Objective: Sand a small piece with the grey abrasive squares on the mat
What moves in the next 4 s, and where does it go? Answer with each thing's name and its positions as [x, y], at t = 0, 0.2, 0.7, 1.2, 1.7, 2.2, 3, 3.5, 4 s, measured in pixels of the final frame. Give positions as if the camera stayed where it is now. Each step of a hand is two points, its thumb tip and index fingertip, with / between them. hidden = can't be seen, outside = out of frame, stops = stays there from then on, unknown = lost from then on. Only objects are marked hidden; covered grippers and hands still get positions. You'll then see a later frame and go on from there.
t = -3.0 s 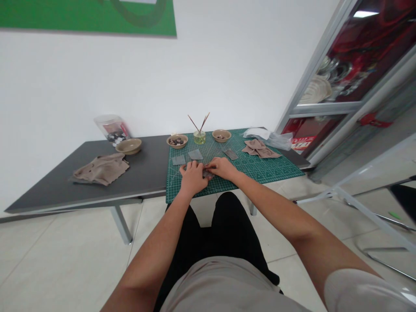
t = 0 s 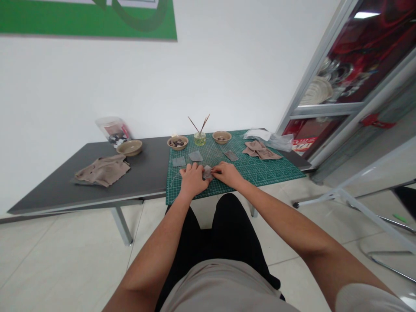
grey abrasive square with brown back: [207, 173] [207, 172] [206, 171] [215, 161] [217, 162] [215, 159] [212, 155] [216, 154] [216, 154]
grey abrasive square: [196, 157] [196, 157] [196, 157] [196, 157] [196, 157] [196, 157] [196, 157] [196, 156] [204, 168]
small dark piece: [211, 172] [208, 167] hidden hidden hidden hidden hidden hidden [195, 166]
left hand: [210, 177]/[204, 172] [206, 174]/[205, 164] [196, 166]/[195, 166] [195, 166]/[194, 166] [195, 166]/[194, 167] [195, 166]/[193, 166] [195, 166]/[193, 167] [194, 166]/[192, 167] [196, 168]/[195, 163]
right hand: [212, 173]/[211, 175] [208, 170]/[208, 170] [205, 175]/[209, 163] [214, 164]/[213, 158] [217, 166]/[217, 155] [212, 151]/[210, 148] [206, 155]/[208, 149] [196, 156]/[196, 157] [207, 167]/[210, 153]

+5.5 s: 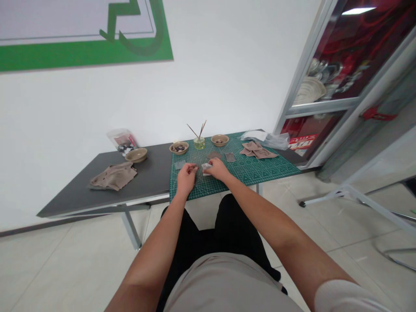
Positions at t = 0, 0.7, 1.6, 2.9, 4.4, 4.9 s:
left hand: [196, 168]/[197, 167] [196, 169]/[197, 169] [198, 172]/[198, 174] [198, 175]/[197, 177] [200, 172]/[199, 170] [201, 173]/[200, 171]
right hand: [203, 170]/[207, 166] [199, 166]/[195, 167] [196, 168]/[201, 165] [199, 168]/[207, 169] [203, 165]/[210, 165] [203, 166]/[209, 161]

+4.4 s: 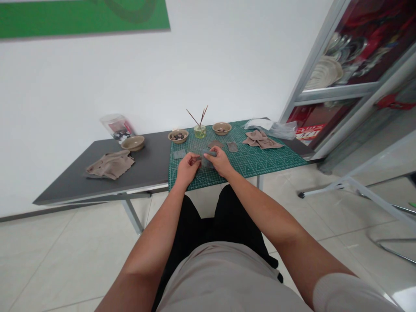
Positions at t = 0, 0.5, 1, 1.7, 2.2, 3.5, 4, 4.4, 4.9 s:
left hand: [200, 162]/[199, 160] [201, 164]/[200, 161] [198, 164]/[198, 166] [198, 166]/[198, 168] [198, 165]/[198, 167] [201, 165]/[198, 167] [200, 165]/[200, 165] [202, 165]/[200, 165] [199, 168]/[198, 169]
right hand: [204, 155]/[210, 155] [203, 156]/[209, 151] [197, 161]/[201, 161] [199, 162]/[204, 160] [200, 162]/[204, 160] [200, 160]/[201, 158] [200, 161]/[200, 163] [202, 161]/[201, 162] [199, 164]/[200, 163]

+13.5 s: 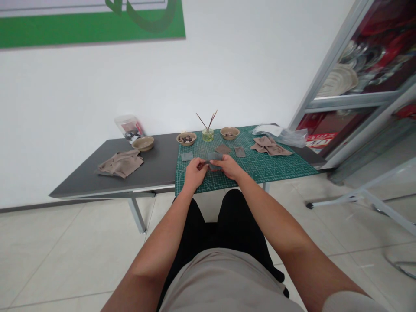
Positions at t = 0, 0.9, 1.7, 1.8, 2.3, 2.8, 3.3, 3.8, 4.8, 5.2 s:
left hand: [206, 165]/[206, 166] [204, 167]/[208, 167] [205, 170]/[208, 170] [205, 169]/[208, 171] [205, 170]/[207, 171] [207, 167]/[208, 165] [208, 168]/[209, 166] [207, 167]/[209, 166] [208, 166]/[210, 164] [203, 162]/[205, 158]

